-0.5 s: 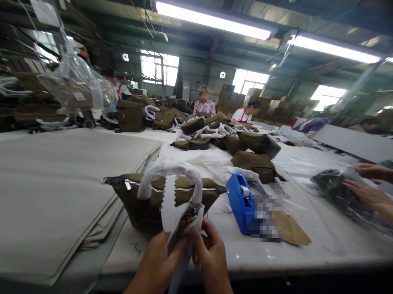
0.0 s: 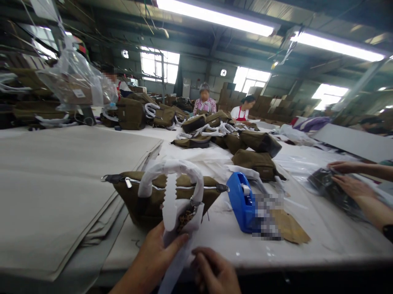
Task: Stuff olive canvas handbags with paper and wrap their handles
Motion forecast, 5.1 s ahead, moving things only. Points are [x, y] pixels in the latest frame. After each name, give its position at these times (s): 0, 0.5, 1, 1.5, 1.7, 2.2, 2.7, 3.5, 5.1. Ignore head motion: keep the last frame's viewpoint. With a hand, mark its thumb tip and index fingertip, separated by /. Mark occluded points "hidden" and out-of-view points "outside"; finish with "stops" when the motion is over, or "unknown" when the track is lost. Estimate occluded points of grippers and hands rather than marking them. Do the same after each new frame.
white wrapping paper sheet: [180, 243] [180, 230] [187, 215] [188, 213] [187, 214] [171, 243] [174, 242] [172, 242] [174, 236]
left hand: [186, 233]/[185, 217] [181, 230]/[183, 213] [184, 227]/[184, 201] [192, 237]/[183, 203] [192, 243]/[184, 204] [177, 229]/[181, 227] [180, 224]/[181, 225] [187, 226]/[185, 227] [181, 229]/[180, 224]
right hand: [202, 244]/[195, 242] [188, 217]/[187, 229] [185, 220]/[187, 237] [185, 219]/[182, 236] [185, 223]/[181, 238] [187, 219]/[186, 240] [185, 237]/[181, 229] [190, 221]/[187, 230] [251, 205]/[251, 199]

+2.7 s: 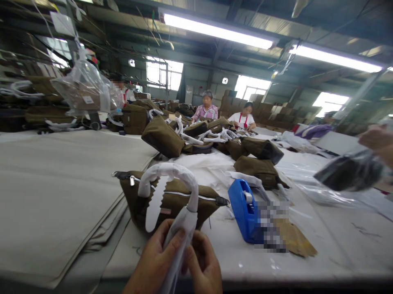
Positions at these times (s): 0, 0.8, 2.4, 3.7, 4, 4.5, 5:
piece of clear tape: hidden hidden hidden [264, 236] [258, 248] [188, 235] [188, 225]
left hand: [185, 229]/[185, 231] [191, 232]/[188, 233] [185, 235]/[183, 230] [186, 230]/[183, 228] [188, 231]/[185, 228] [188, 234]/[188, 229] [186, 238]/[187, 230]
right hand: [189, 243]/[184, 235] [194, 227]/[190, 236] [255, 212]/[255, 206] [264, 236]/[262, 237] [259, 248]/[257, 250] [189, 232]/[190, 247] [188, 221]/[195, 238]

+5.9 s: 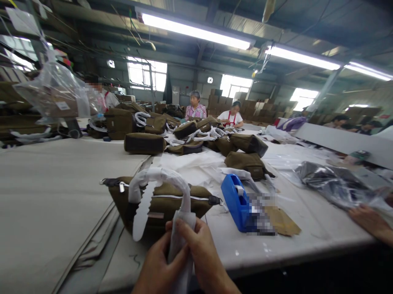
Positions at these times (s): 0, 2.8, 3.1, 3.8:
white wrapping paper sheet: [181, 249] hidden [171, 254] [173, 261]
piece of clear tape: hidden [255, 226] [228, 252] [174, 273]
right hand: [176, 217]/[170, 221] [255, 227]/[255, 228] [230, 252]/[227, 256] [173, 271]/[181, 274]

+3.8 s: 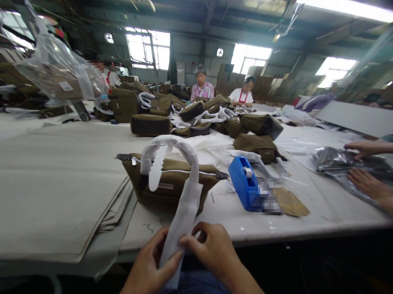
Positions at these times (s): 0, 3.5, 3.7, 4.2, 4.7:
white wrapping paper sheet: [181, 231] [214, 206] stops
brown barcode hang tag: hidden hidden hidden [189, 241] [187, 229]
left hand: [182, 249]/[181, 235] [212, 227]/[216, 227] [186, 212]/[189, 221] [184, 201]/[187, 208] [174, 170]/[188, 173]
right hand: [181, 239]/[189, 241] [234, 212]/[230, 215] [229, 216]/[222, 209] [203, 210]/[199, 215] [182, 171]/[180, 181]

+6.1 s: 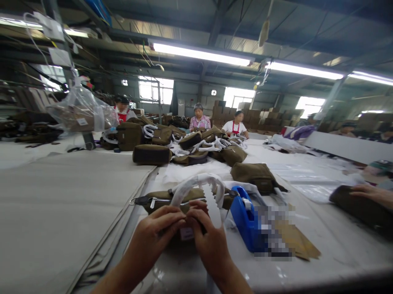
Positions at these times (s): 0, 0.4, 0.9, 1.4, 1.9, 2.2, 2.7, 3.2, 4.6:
olive canvas handbag: [184, 220] [184, 220] [184, 220] [184, 220] [184, 220] [184, 220] [184, 220] [183, 226] [181, 233]
white wrapping paper sheet: [212, 283] [212, 283] [212, 283] [212, 283] [212, 283] [212, 283] [212, 283] [211, 231] [182, 206]
brown barcode hang tag: [187, 230] [183, 228] [182, 230] [182, 231] [188, 233] [183, 233] [178, 240] [178, 240] hidden
left hand: [180, 221]/[187, 221] [178, 219]/[186, 215] [178, 219]/[185, 219] [176, 222]/[183, 224] [175, 220]/[180, 227] [175, 222]/[179, 230] [135, 218]/[134, 212] [154, 201]/[148, 193] [175, 221]/[186, 205]
right hand: [192, 218]/[186, 219] [190, 215]/[189, 215] [189, 216]/[184, 217] [190, 217]/[183, 221] [190, 219]/[182, 223] [187, 219]/[180, 224] [235, 216]/[233, 210] [214, 190]/[217, 182] [191, 213]/[189, 196]

